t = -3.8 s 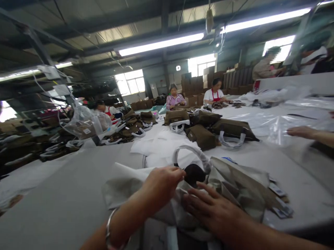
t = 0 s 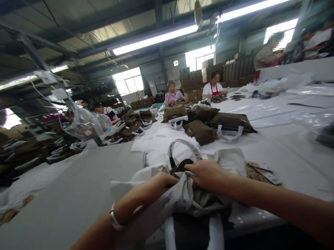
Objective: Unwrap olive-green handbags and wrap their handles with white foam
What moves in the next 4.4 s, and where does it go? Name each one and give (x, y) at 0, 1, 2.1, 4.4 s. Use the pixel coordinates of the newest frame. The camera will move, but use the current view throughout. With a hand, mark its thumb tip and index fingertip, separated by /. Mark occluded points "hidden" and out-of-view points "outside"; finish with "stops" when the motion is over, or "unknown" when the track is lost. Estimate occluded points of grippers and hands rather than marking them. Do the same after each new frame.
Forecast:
olive-green handbag with foam-wrapped handles: (193, 212) (188, 207) (188, 207) (196, 209)
crumpled grey stuffing paper: (185, 191) (180, 187) (176, 160) (214, 174)
left hand: (177, 183)/(180, 188) (168, 166)/(172, 166) (180, 181)/(185, 178) (174, 188)/(177, 191)
right hand: (188, 172)/(189, 172) (186, 198)/(175, 179) (185, 192)/(179, 168) (219, 173)/(208, 162)

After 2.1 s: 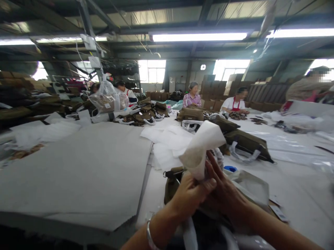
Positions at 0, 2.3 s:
olive-green handbag with foam-wrapped handles: (190, 201) (197, 210)
crumpled grey stuffing paper: (204, 156) (230, 184)
left hand: (207, 176)/(209, 176) (181, 183)/(183, 186)
right hand: (201, 189)/(207, 164) (236, 185)/(226, 171)

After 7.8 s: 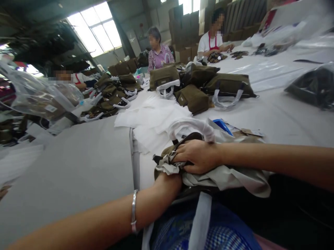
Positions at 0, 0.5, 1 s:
olive-green handbag with foam-wrapped handles: (190, 177) (191, 173) (188, 191)
crumpled grey stuffing paper: (211, 175) (205, 169) (194, 188)
right hand: (184, 168)/(172, 165) (189, 163)/(167, 166) (185, 187)/(171, 196)

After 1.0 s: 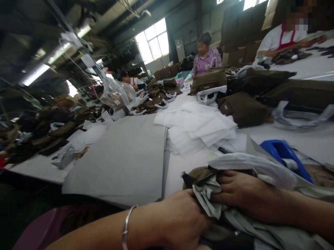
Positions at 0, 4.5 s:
olive-green handbag with foam-wrapped handles: (227, 208) (236, 215)
crumpled grey stuffing paper: (235, 208) outside
left hand: outside/(219, 223) outside/(301, 210)

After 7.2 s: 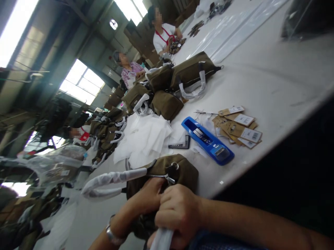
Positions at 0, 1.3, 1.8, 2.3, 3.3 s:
olive-green handbag with foam-wrapped handles: (162, 191) (136, 247) (137, 248) outside (138, 232)
left hand: (168, 195)/(171, 187) (158, 204)/(163, 206) (162, 207)/(165, 210) (148, 207)/(152, 207) (109, 219)/(118, 211)
right hand: (152, 248)/(166, 230) (157, 186)/(164, 172) (161, 194)/(159, 180) (164, 199)/(160, 180) (171, 176)/(173, 152)

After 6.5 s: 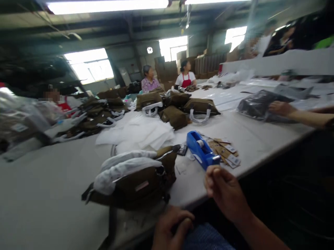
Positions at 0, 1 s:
right hand: (213, 168)/(208, 174) (186, 168)/(188, 165)

